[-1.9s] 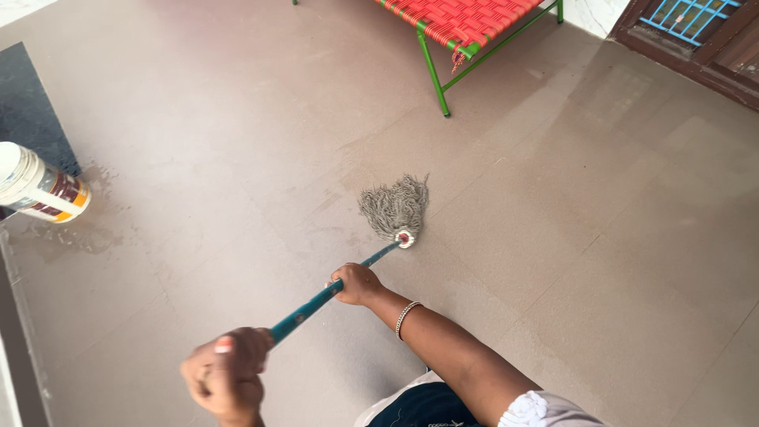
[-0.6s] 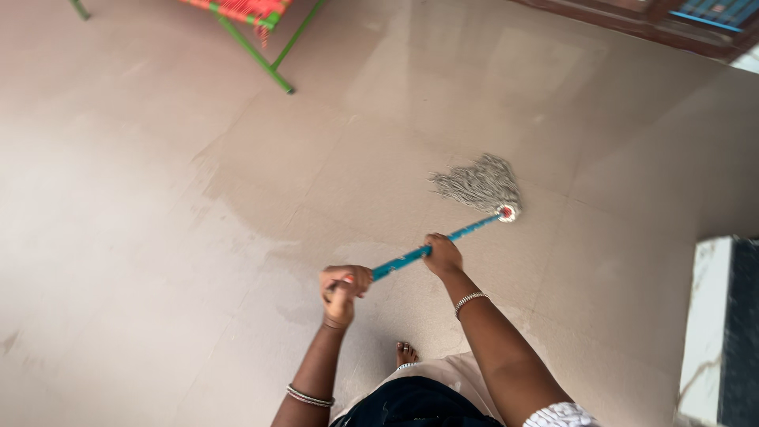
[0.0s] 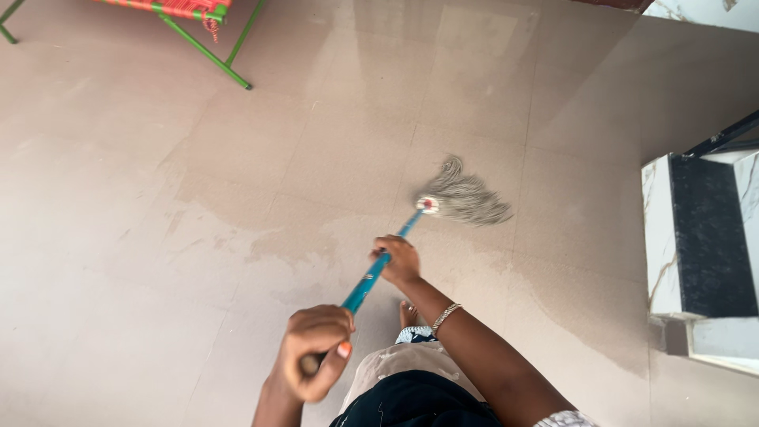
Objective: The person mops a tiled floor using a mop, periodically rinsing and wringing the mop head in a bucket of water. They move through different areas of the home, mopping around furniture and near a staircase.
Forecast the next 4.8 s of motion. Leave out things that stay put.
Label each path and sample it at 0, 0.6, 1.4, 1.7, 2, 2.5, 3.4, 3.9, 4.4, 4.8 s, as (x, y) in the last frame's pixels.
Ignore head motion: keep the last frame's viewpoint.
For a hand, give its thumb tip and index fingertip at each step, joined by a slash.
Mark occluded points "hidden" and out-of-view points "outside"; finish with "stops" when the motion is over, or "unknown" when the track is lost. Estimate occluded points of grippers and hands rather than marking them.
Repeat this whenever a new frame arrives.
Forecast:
string mop with blue handle: (402, 232) (304, 375) (587, 422) outside outside outside outside outside outside outside
left hand: (345, 348)/(334, 356) outside outside outside outside outside (665, 405)/(656, 388) outside/(740, 424) outside outside
right hand: (375, 253)/(381, 254) (275, 385)/(286, 384) (488, 381)/(489, 374) (609, 426)/(614, 422) outside outside (719, 418)/(728, 411) outside outside outside

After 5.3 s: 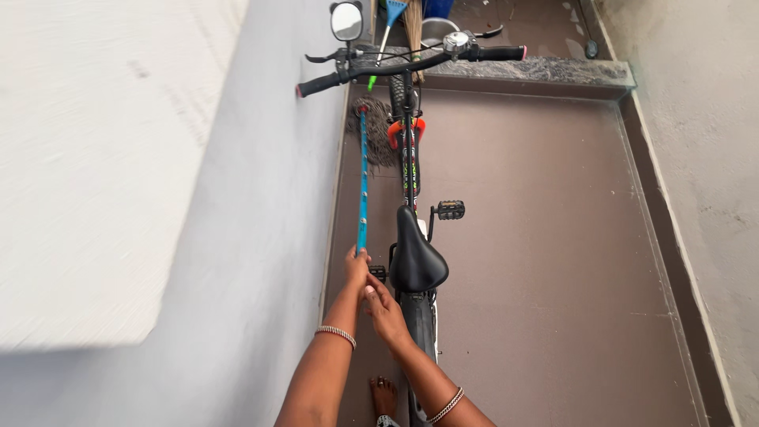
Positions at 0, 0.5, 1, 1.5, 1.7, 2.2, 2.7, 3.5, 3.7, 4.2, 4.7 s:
string mop with blue handle: (364, 184) (360, 171) (348, 271) outside outside outside outside outside outside outside (707, 381)
left hand: (364, 248)/(364, 244) (354, 245)/(346, 237) outside/(313, 420) outside outside unknown
right hand: (370, 289)/(370, 277) (378, 299)/(367, 302) (342, 402)/(335, 401) outside outside outside outside outside outside outside (596, 359)/(595, 354)

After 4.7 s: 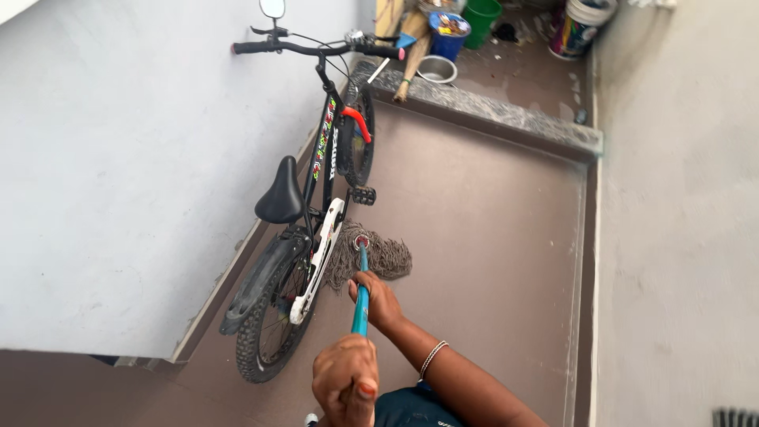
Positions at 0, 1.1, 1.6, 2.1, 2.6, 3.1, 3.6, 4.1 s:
string mop with blue handle: (363, 275) (468, 233) (479, 197) (458, 120) (467, 61) (457, 43) (445, 46) (462, 44)
left hand: (361, 384)/(357, 388) (436, 209)/(447, 246) (585, 234)/(549, 248) (528, 148)/(505, 159) outside (526, 34)/(503, 46) (499, 62)/(494, 75) (447, 27)/(451, 52)
right hand: (349, 283)/(356, 284) (405, 261)/(418, 263) (437, 216)/(445, 226) (430, 161)/(438, 162) (422, 115)/(434, 120) (432, 89)/(441, 93) (433, 96)/(436, 94) (437, 98)/(434, 98)

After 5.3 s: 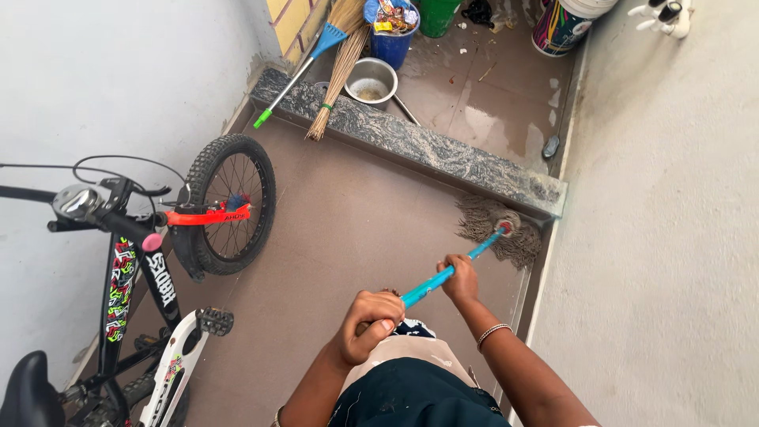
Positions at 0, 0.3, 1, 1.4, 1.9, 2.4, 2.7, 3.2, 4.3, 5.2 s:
string mop with blue handle: (470, 256) (400, 298) (323, 350) (457, 335) (573, 329) (570, 407) outside outside (597, 398) (574, 404)
left hand: (387, 329)/(382, 334) outside outside outside outside outside outside outside outside outside
right hand: (440, 264)/(447, 265) (372, 296)/(376, 291) (289, 362)/(291, 357) (399, 335)/(399, 333) (507, 314)/(514, 319) (496, 366)/(502, 370) (461, 426)/outside outside (538, 358)/(539, 373) (504, 377)/(509, 381)

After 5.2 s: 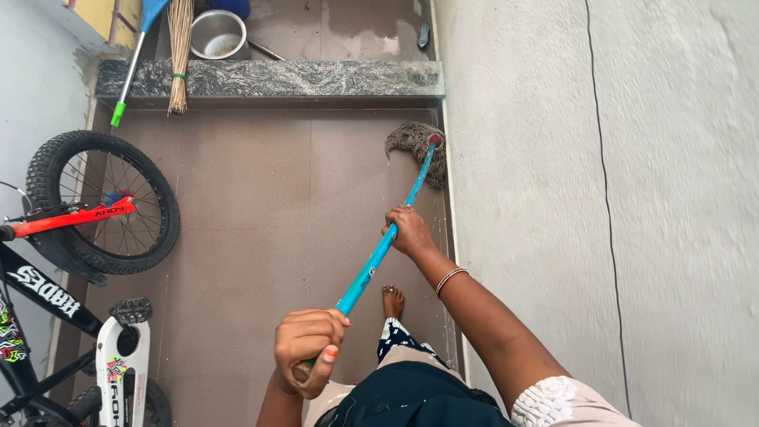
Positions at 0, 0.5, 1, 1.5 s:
string mop with blue handle: (408, 203) (377, 369) outside outside
left hand: (339, 349)/(327, 357) outside outside outside
right hand: (386, 227)/(392, 228) (353, 343)/(361, 346) outside outside

